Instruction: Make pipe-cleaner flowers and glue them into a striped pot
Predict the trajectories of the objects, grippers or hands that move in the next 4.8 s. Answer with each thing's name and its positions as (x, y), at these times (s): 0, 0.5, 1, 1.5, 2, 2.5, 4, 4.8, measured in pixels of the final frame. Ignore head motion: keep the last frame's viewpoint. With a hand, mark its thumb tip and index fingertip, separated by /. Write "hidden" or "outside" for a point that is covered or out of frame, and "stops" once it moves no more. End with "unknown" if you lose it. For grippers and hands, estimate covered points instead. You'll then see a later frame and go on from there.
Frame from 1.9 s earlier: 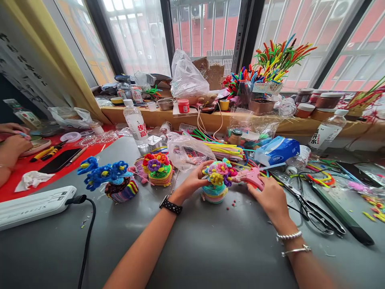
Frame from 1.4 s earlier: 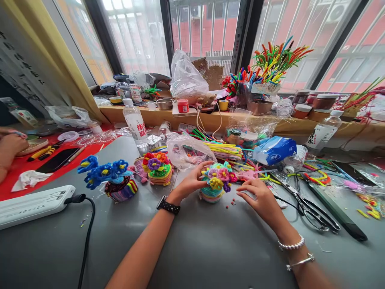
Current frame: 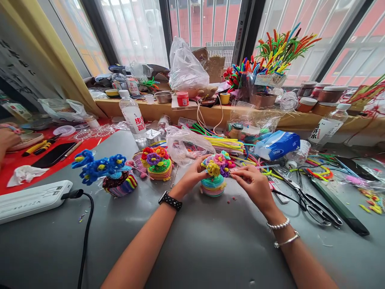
left hand: (215, 175)/(213, 156) (216, 174)/(214, 155) (216, 174)/(214, 155) (215, 175)/(215, 155) (216, 175)/(214, 155) (216, 174)/(214, 156) (215, 191)/(210, 159) (218, 196)/(208, 164)
right hand: (234, 175)/(231, 174) (225, 173)/(224, 176) (225, 175)/(223, 178) (225, 176)/(222, 177) (225, 178)/(221, 176) (226, 179)/(221, 178) (243, 172)/(238, 170) (226, 188)/(220, 168)

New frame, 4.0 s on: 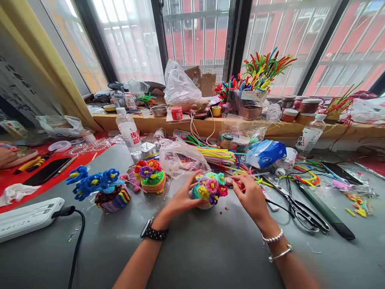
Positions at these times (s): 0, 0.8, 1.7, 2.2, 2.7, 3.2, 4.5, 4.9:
teal striped pot with pipe-cleaner flowers: (209, 189) (207, 190) (205, 189) (206, 190) (209, 189) (208, 190) (201, 186) (202, 185)
left hand: (207, 201)/(203, 170) (210, 207)/(200, 175) (212, 207)/(203, 178) (212, 207)/(201, 175) (211, 204)/(201, 174) (206, 203)/(198, 173) (205, 201)/(198, 179) (212, 199)/(210, 183)
right hand: (233, 181)/(229, 179) (216, 198)/(209, 179) (214, 184)/(201, 172) (219, 188)/(203, 171) (222, 202)/(222, 172) (222, 204)/(217, 180) (225, 207)/(226, 208) (227, 198)/(227, 201)

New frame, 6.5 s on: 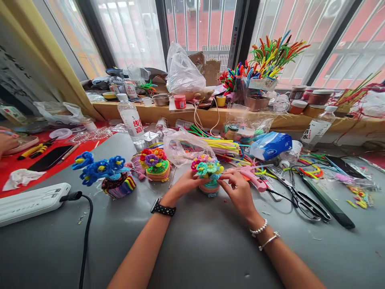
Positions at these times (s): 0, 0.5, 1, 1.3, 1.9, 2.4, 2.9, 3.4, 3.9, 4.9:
left hand: (212, 181)/(214, 169) (211, 181)/(212, 167) (213, 192)/(216, 173) (215, 192)/(218, 177) (215, 191)/(217, 177) (214, 191)/(215, 174) (214, 192)/(217, 175) (214, 192)/(216, 174) (214, 193)/(216, 175) (215, 191)/(216, 177)
right hand: (219, 179)/(217, 179) (223, 178)/(221, 177) (216, 180)/(217, 180) (217, 179)/(218, 180) (242, 174)/(250, 171) (248, 177)/(254, 172) (245, 181)/(250, 170) (246, 180)/(251, 169) (246, 181)/(250, 169) (243, 178)/(249, 175)

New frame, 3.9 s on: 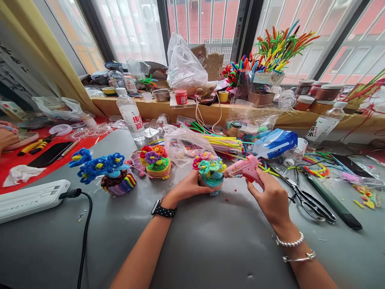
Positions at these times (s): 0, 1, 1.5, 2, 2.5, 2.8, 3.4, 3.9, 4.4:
right hand: (249, 180)/(254, 168) (246, 177)/(252, 173) (238, 187)/(236, 188) (236, 188)/(236, 190) (220, 179)/(218, 178) (220, 179)/(218, 179) (219, 180)/(218, 179) (228, 186)/(224, 178) (225, 192)/(216, 181)

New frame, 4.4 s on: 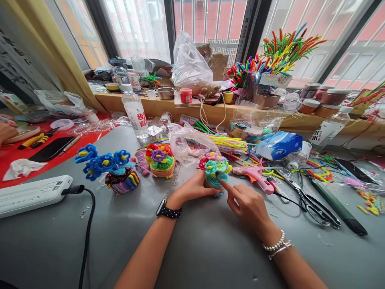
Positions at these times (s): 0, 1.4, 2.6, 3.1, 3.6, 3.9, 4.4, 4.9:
teal striped pot with pipe-cleaner flowers: (215, 173) (216, 173) (216, 175) (217, 179) (219, 176) (224, 178) stops
left hand: (224, 192)/(222, 179) (224, 192)/(224, 179) (222, 198)/(220, 175) (216, 199)/(208, 165) (207, 188)/(204, 169) (203, 183)/(202, 168) (203, 185)/(206, 168) (204, 184)/(206, 167)
right hand: (230, 192)/(221, 181) (230, 192)/(223, 182) (242, 181)/(240, 185) (232, 196)/(228, 189) (227, 191)/(228, 178) (237, 188)/(235, 185) (240, 191)/(235, 190) (242, 190)/(233, 188)

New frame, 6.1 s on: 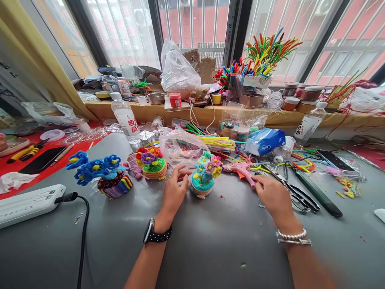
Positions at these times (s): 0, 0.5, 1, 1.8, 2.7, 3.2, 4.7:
left hand: (188, 175)/(188, 167) (188, 175)/(187, 166) (203, 194)/(192, 159) (216, 192)/(189, 167) (217, 194)/(190, 167) (209, 197)/(219, 202) (201, 174)/(202, 174)
right hand: (257, 183)/(250, 179) (255, 190)/(250, 183) (222, 197)/(224, 194) (228, 180)/(228, 178) (218, 176)/(219, 180) (214, 199)/(210, 201) (238, 180)/(233, 175)

